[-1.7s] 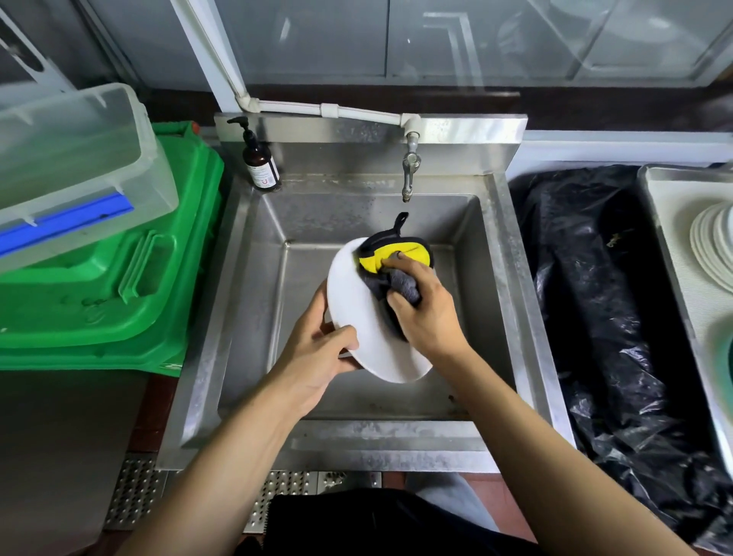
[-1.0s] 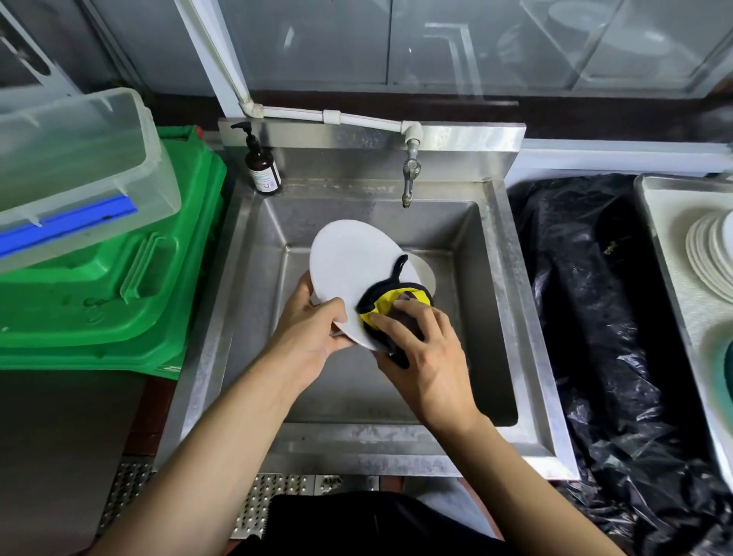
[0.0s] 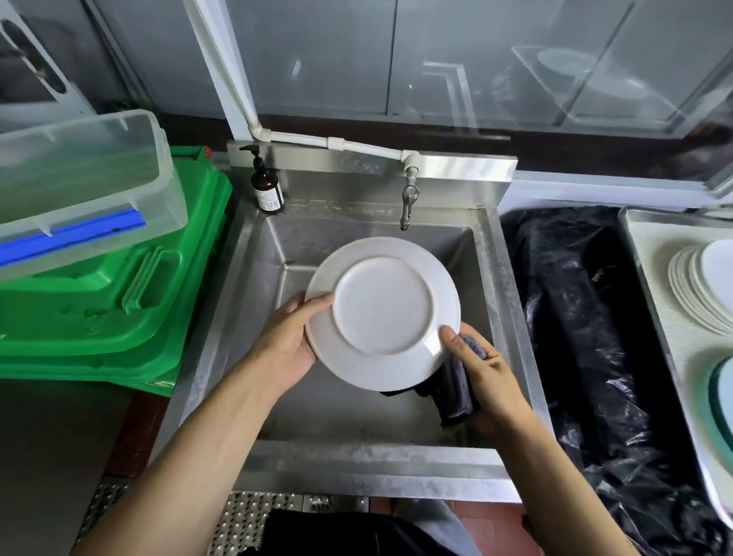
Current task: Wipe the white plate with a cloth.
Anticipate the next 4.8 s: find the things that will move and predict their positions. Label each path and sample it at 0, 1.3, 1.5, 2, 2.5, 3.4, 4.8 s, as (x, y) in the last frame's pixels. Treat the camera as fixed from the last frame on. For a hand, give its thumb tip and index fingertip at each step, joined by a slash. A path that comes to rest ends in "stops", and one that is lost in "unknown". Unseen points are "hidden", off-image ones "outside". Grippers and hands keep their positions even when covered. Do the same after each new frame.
white plate: (383, 313) (391, 358) (385, 350) (366, 341) (366, 314) stops
yellow and dark gray cloth: (451, 381) (401, 287) (397, 287) (379, 292) (404, 324) (398, 305) (423, 307)
left hand: (337, 298)/(335, 291) (365, 300)/(388, 300) (363, 290)/(387, 292) (353, 280)/(374, 287) (340, 275)/(359, 282) (346, 276)/(368, 281) (331, 269)/(344, 276)
right hand: (442, 333)/(429, 335) (406, 294)/(398, 264) (395, 300)/(389, 268) (372, 314)/(369, 279) (399, 332)/(405, 308) (390, 308)/(400, 287) (427, 307)/(423, 302)

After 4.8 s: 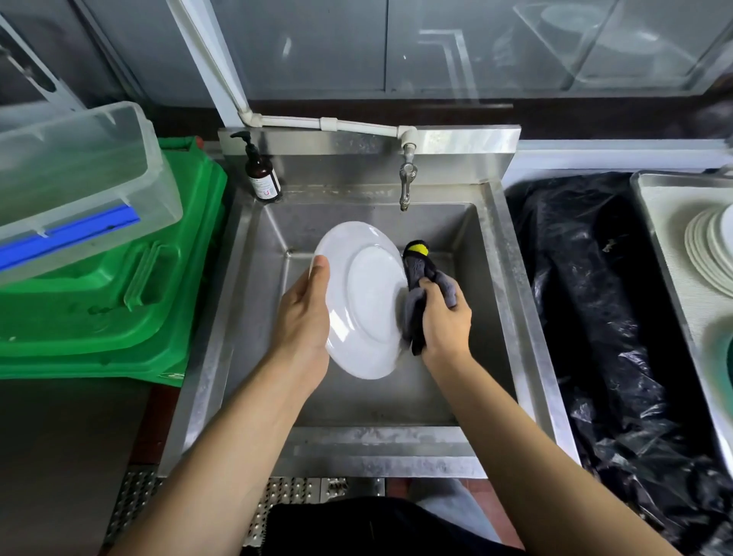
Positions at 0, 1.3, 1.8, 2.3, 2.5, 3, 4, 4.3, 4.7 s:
white plate: (362, 300) (350, 286) (361, 316) (359, 282) (374, 285) (406, 311) (422, 318) (446, 308) (523, 304)
yellow and dark gray cloth: (424, 289) (354, 281) (365, 257) (417, 298) (429, 340) (527, 346) (528, 370) stops
left hand: (324, 254)/(337, 261) (327, 259)/(350, 259) (335, 265)/(358, 266) (328, 245)/(341, 251) (347, 249)/(359, 252) (391, 268)/(399, 268) (438, 373)/(446, 332) (395, 300)/(392, 269) (492, 290)/(506, 279)
right hand: (428, 288)/(424, 283) (348, 290)/(352, 265) (361, 264)/(361, 241) (420, 295)/(417, 291) (445, 329)/(444, 331) (511, 375)/(534, 352) (489, 335)/(480, 346) (528, 331)/(521, 330) (619, 330)/(616, 323)

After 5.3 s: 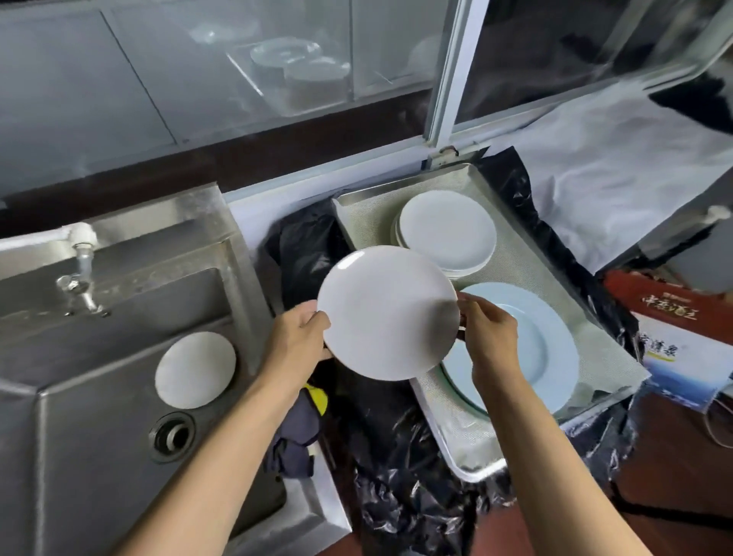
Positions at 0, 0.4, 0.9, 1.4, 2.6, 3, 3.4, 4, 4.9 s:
white plate: (388, 312) (443, 265) (446, 233) (437, 226) stops
white plate: (196, 369) (196, 369) (196, 369) (196, 369) (196, 369) (196, 369) (196, 369) (198, 368) (148, 435)
left hand: (330, 317)/(345, 302) (403, 260)/(410, 263) (418, 223)/(412, 239) (410, 228)/(413, 220) (111, 434)/(131, 415) (75, 478)/(86, 459) (131, 436)/(136, 419) (168, 402)/(166, 390) (122, 477)/(112, 476)
right hand: (463, 303)/(452, 297) (505, 250)/(497, 244) (503, 224)/(498, 232) (479, 228)/(475, 219) (225, 392)/(216, 378) (199, 427)/(193, 415) (217, 395)/(214, 388) (237, 363)/(235, 358) (187, 406)/(190, 413)

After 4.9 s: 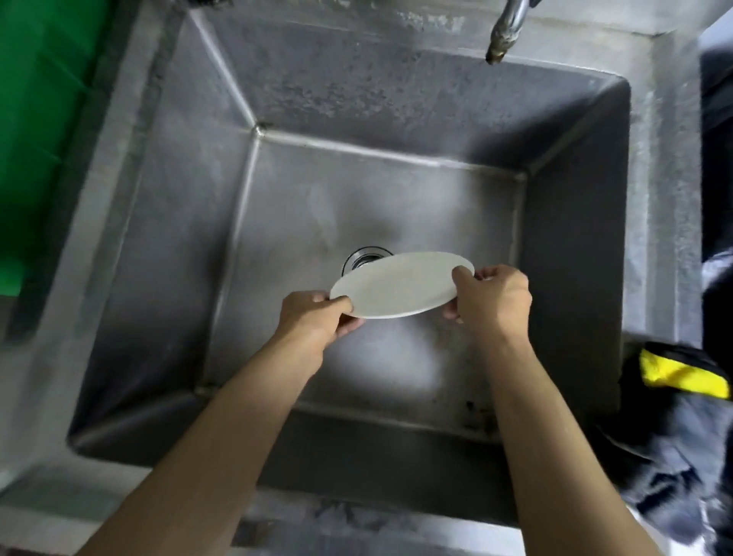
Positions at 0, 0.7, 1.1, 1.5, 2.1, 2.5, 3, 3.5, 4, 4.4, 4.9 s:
yellow and dark gray cloth: (673, 430) (673, 430) (673, 430) (650, 388) (675, 386) outside (533, 266) (509, 283) (575, 323) (544, 310) (507, 328)
white plate: (402, 284) (380, 299) (411, 318) (449, 326) (517, 346) (592, 447) outside outside hidden outside (622, 507)
left hand: (348, 311)/(345, 307) (329, 354)/(343, 315) (344, 420)/(371, 341) (349, 441)/(393, 328) (345, 449)/(399, 327) (371, 532)/(454, 388) outside/(606, 500) outside/(629, 494) unknown
right hand: (468, 281)/(465, 291) (468, 348)/(470, 332) (541, 398)/(539, 375) (605, 450)/(692, 395) (699, 441)/(732, 412) outside unknown

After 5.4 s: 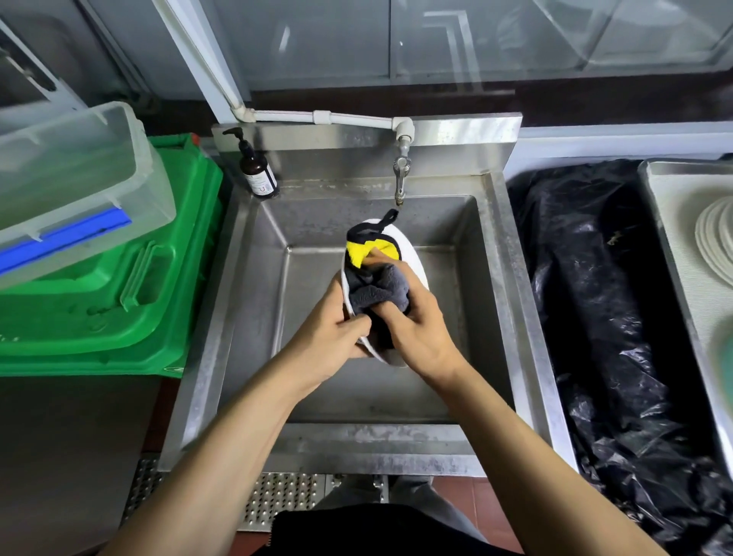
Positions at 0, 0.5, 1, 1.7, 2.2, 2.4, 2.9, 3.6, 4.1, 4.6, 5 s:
yellow and dark gray cloth: (376, 279) (417, 310) (385, 265) (360, 280) (359, 283) (359, 279) (358, 296) (403, 282) (383, 298) (394, 304) (455, 320)
white plate: (386, 292) (375, 286) (387, 301) (381, 290) (370, 280) (370, 290) (359, 283) (352, 268) (372, 273) (354, 277) (388, 282)
left hand: (360, 325)/(377, 267) (349, 318)/(353, 256) (366, 329)/(368, 261) (351, 330)/(360, 263) (344, 323)/(354, 256) (342, 331)/(354, 260) (337, 326)/(344, 257) (332, 310)/(330, 248) (346, 309)/(353, 263) (347, 269)/(347, 264) (327, 294)/(331, 300)
right hand: (377, 303)/(364, 267) (418, 335)/(406, 299) (387, 290)/(381, 253) (366, 313)/(353, 277) (362, 311)/(350, 275) (359, 304)/(349, 268) (359, 315)/(350, 279) (409, 306)/(393, 271) (372, 341)/(375, 296) (377, 318)/(379, 286) (434, 288)/(436, 281)

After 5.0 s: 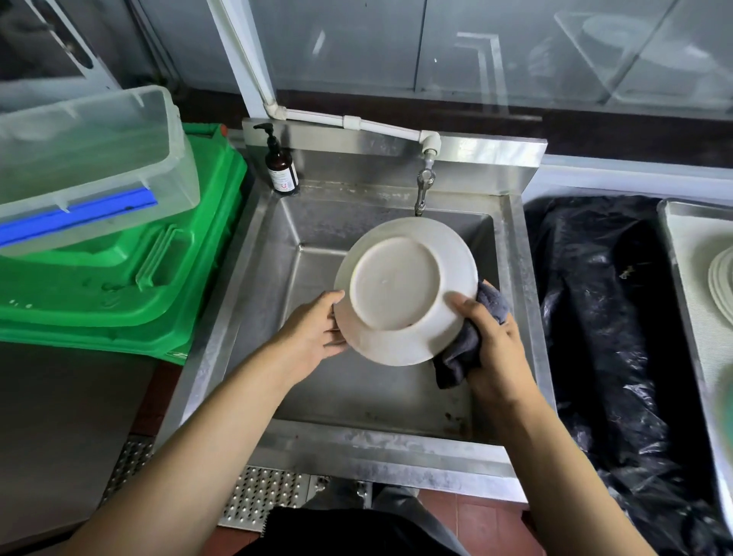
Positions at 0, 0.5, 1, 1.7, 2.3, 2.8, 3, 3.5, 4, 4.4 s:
yellow and dark gray cloth: (470, 335) (457, 351) (478, 297) (403, 238) (402, 245) (391, 302) (413, 306) (382, 279) (404, 265) (430, 270)
white plate: (405, 290) (403, 281) (394, 298) (386, 304) (382, 298) (370, 272) (370, 277) (374, 273) (377, 275) (387, 290)
left hand: (343, 296)/(346, 302) (343, 266)/(359, 266) (354, 270)/(362, 270) (383, 257)/(384, 278) (369, 255)/(366, 290) (345, 239)/(358, 250) (340, 245)/(353, 252) (346, 247)/(365, 253) (357, 250)/(376, 256) (367, 256)/(373, 276)
right hand: (452, 301)/(455, 295) (453, 307)/(441, 297) (473, 285)/(469, 285) (402, 260)/(407, 235) (395, 260)/(399, 241) (379, 324)/(399, 294) (409, 311)/(419, 302) (373, 299)/(387, 271) (392, 281)/(401, 261) (429, 270)/(435, 262)

